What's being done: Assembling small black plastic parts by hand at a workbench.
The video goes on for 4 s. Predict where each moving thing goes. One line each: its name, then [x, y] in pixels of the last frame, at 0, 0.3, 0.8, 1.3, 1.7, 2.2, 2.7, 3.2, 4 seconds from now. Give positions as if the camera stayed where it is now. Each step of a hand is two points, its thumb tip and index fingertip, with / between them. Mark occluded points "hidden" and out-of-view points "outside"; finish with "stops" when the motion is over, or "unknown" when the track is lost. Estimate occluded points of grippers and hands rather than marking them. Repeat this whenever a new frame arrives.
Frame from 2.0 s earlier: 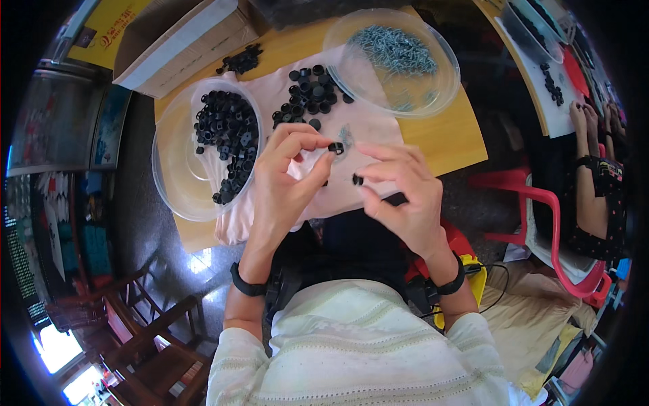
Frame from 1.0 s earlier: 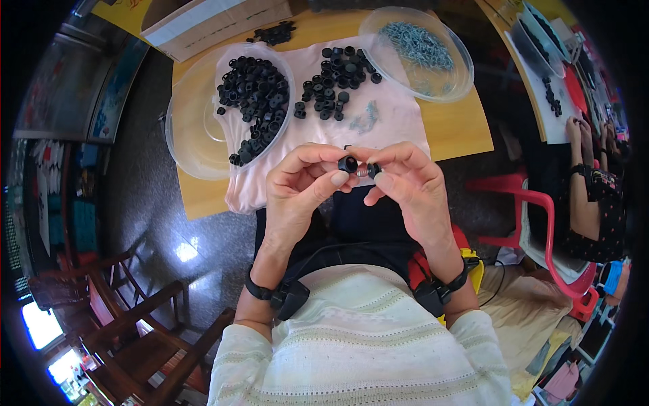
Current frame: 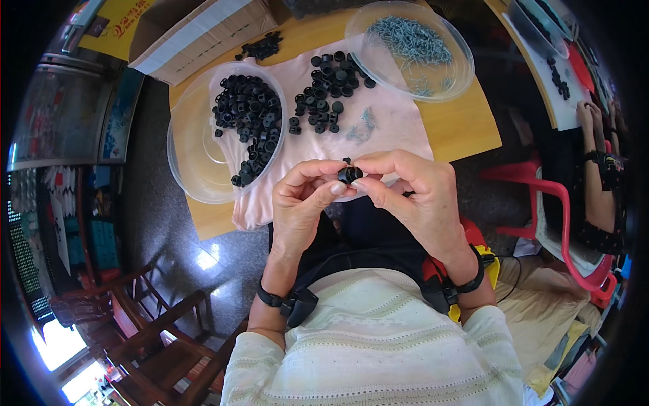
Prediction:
round black plastic cap: [346, 176] [346, 177] [352, 184] [361, 183] [364, 175] [374, 178] [372, 150] hidden hidden
small black plastic insert: [356, 174] [357, 175] [361, 183] [368, 179] [369, 172] [377, 176] [374, 146] hidden hidden
left hand: [337, 185]/[336, 164] [340, 187]/[338, 165] [344, 195]/[346, 174] [354, 194]/[355, 173] [358, 189]/[355, 172] [366, 189]/[363, 177] [348, 173]/[345, 157] [331, 155]/[330, 143] [347, 169]/[341, 155]
right hand: [364, 183]/[362, 168] [371, 190]/[367, 169] [376, 195]/[373, 181] [376, 187]/[374, 172] [375, 192]/[377, 169] [382, 189]/[384, 174] [382, 159]/[383, 138] outside [373, 160]/[358, 155]

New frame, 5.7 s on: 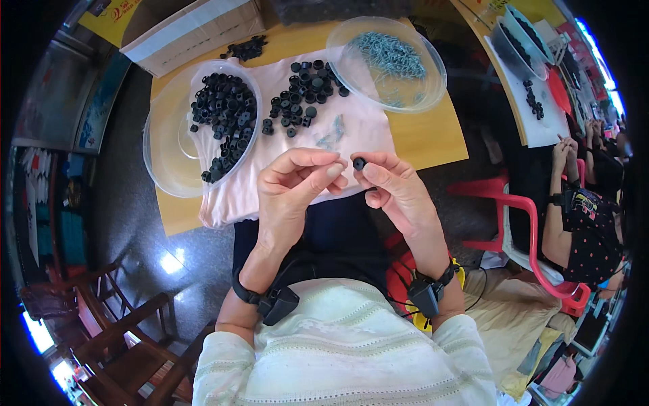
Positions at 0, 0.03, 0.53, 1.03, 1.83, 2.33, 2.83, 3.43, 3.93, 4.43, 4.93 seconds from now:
small black plastic insert: [359, 163] [359, 165] [346, 178] [342, 181] [335, 189] [344, 170] [354, 162] [348, 188] [325, 188] [315, 184] [327, 178]
round black plastic cap: [291, 132] [291, 132] [291, 132] [291, 132] [291, 132] [307, 121] [323, 142] [327, 193] [299, 192] [302, 185] [316, 179]
tiny metal spring: [344, 162] [344, 164] [337, 181] [336, 185] [330, 192] hidden hidden hidden hidden hidden hidden
left hand: [333, 170]/[331, 158] [335, 174]/[332, 161] [330, 187]/[326, 177] [326, 194]/[325, 184] [326, 208]/[324, 194] [306, 132]/[306, 114] [321, 155]/[316, 134] [324, 207]/[316, 181] [291, 200]/[291, 181] [293, 194]/[289, 174] [311, 190]/[308, 168]
right hand: [370, 169]/[357, 158] [371, 170]/[357, 159] [361, 180]/[346, 173] [352, 185]/[341, 175] [345, 193]/[336, 186] [349, 177]/[345, 167] [359, 174]/[354, 163] [354, 200]/[348, 178] [334, 200]/[331, 180] [322, 194]/[322, 178] [337, 190]/[334, 170]

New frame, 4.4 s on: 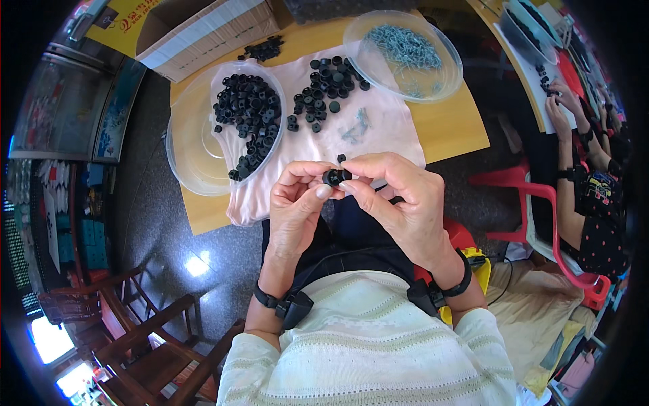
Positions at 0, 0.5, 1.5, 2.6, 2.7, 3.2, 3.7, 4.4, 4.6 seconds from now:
small black plastic insert: [345, 176] [356, 169] [356, 171] [365, 174] [367, 176] [369, 171] [365, 168] [375, 175] [371, 169]
round black plastic cap: [332, 178] [345, 171] [345, 173] [357, 176] [358, 178] [363, 174] [362, 170] [372, 178] [367, 171]
left hand: [323, 187]/[318, 168] [340, 183]/[336, 161] [335, 183]/[335, 162] [347, 188]/[349, 169] [349, 190]/[351, 171] [356, 189]/[356, 169] [356, 186]/[350, 169] [365, 189]/[360, 180] [364, 184]/[358, 171]
right hand: [353, 185]/[352, 170] [366, 181]/[363, 161] [365, 181]/[366, 165] [372, 187]/[373, 172] [373, 186]/[374, 174] [376, 181]/[377, 167] [371, 187]/[373, 160] [377, 192]/[379, 171] [374, 183]/[378, 160]

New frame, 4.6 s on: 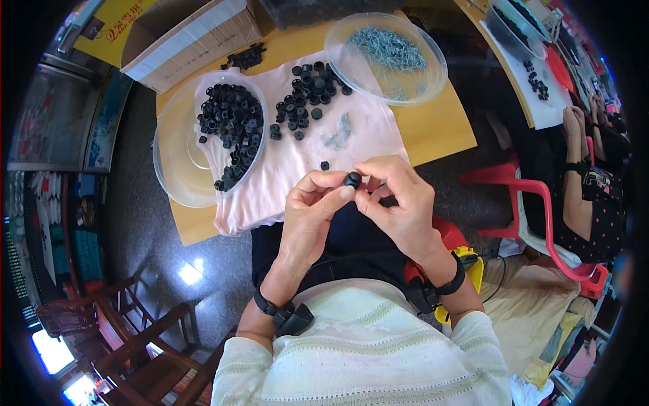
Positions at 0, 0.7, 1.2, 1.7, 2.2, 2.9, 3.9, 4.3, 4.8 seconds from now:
small black plastic insert: hidden [307, 139] [310, 133] [317, 159] [295, 171] [338, 181] [363, 167] [363, 165] [379, 159]
left hand: [348, 193]/[342, 180] [311, 151]/[302, 136] [307, 145]/[300, 134] [316, 172]/[310, 158] [293, 182]/[288, 167] [330, 188]/[334, 176] [330, 157]/[330, 149] [334, 155]/[331, 150] [361, 174]/[359, 164]
right hand: [359, 191]/[361, 168] outside [326, 130]/[318, 117] [326, 160]/[318, 152] [312, 159]/[302, 154] [351, 188]/[343, 173] [371, 175]/[369, 165] [369, 174]/[369, 160] [393, 162]/[377, 154]

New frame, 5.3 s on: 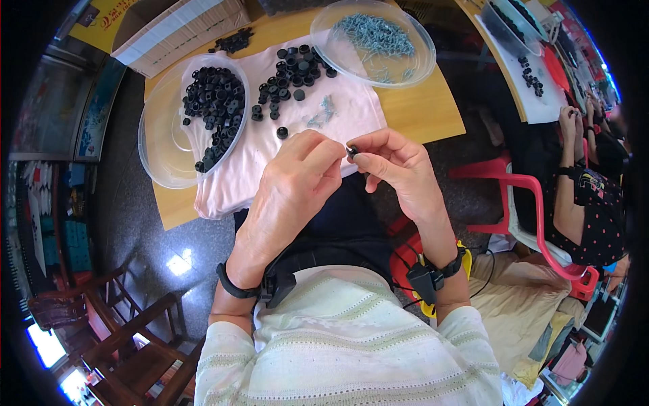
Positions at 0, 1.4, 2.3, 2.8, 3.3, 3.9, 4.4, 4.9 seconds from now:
small black plastic insert: [352, 152] [321, 152] [319, 164] [306, 168] [312, 170] [315, 170] [320, 160] [322, 158]
round black plastic cap: [282, 133] [296, 150] [300, 172] [293, 172] [304, 173] [308, 174] [315, 165] [318, 162]
tiny metal spring: [346, 152] [312, 156] [309, 170] hidden hidden hidden hidden hidden
left hand: [333, 164]/[336, 157] [299, 158]/[290, 141] [289, 180]/[294, 155] [277, 180]/[288, 159] [299, 182]/[293, 161] [305, 185]/[302, 162] [312, 179]/[308, 161] [315, 178]/[307, 164]
right hand: [362, 157]/[353, 144] [331, 160]/[325, 146] [329, 177]/[323, 155] [315, 179]/[312, 159] [321, 182]/[317, 162] [326, 180]/[321, 162] [329, 167]/[329, 154] [331, 177]/[330, 153]

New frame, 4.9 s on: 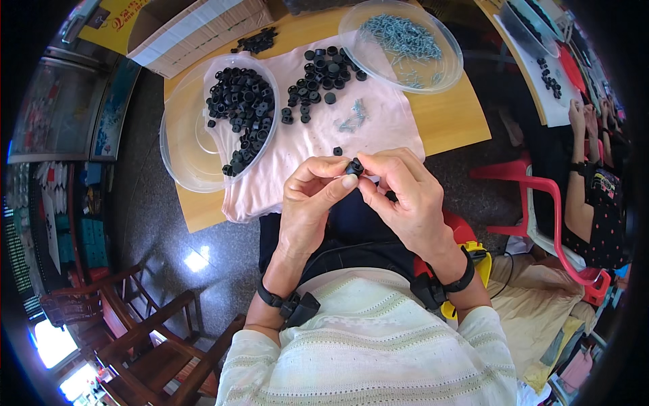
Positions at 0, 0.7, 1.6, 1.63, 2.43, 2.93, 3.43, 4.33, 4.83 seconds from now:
small black plastic insert: hidden hidden hidden hidden [312, 122] [319, 129] [366, 149] [355, 129] [355, 145]
left hand: [349, 183]/[341, 170] [355, 184]/[348, 174] [335, 168]/[341, 160] [333, 166]/[342, 159] [317, 133]/[305, 118] [318, 140]/[308, 130] [333, 150]/[338, 135] [332, 146]/[331, 142] [340, 159]/[335, 154]
right hand: [365, 183]/[366, 160] [371, 180]/[370, 158] [357, 174]/[356, 153] [355, 173]/[354, 153] outside [354, 84]/[352, 80] [374, 156]/[367, 146] [368, 130]/[354, 124] [367, 146]/[354, 138]

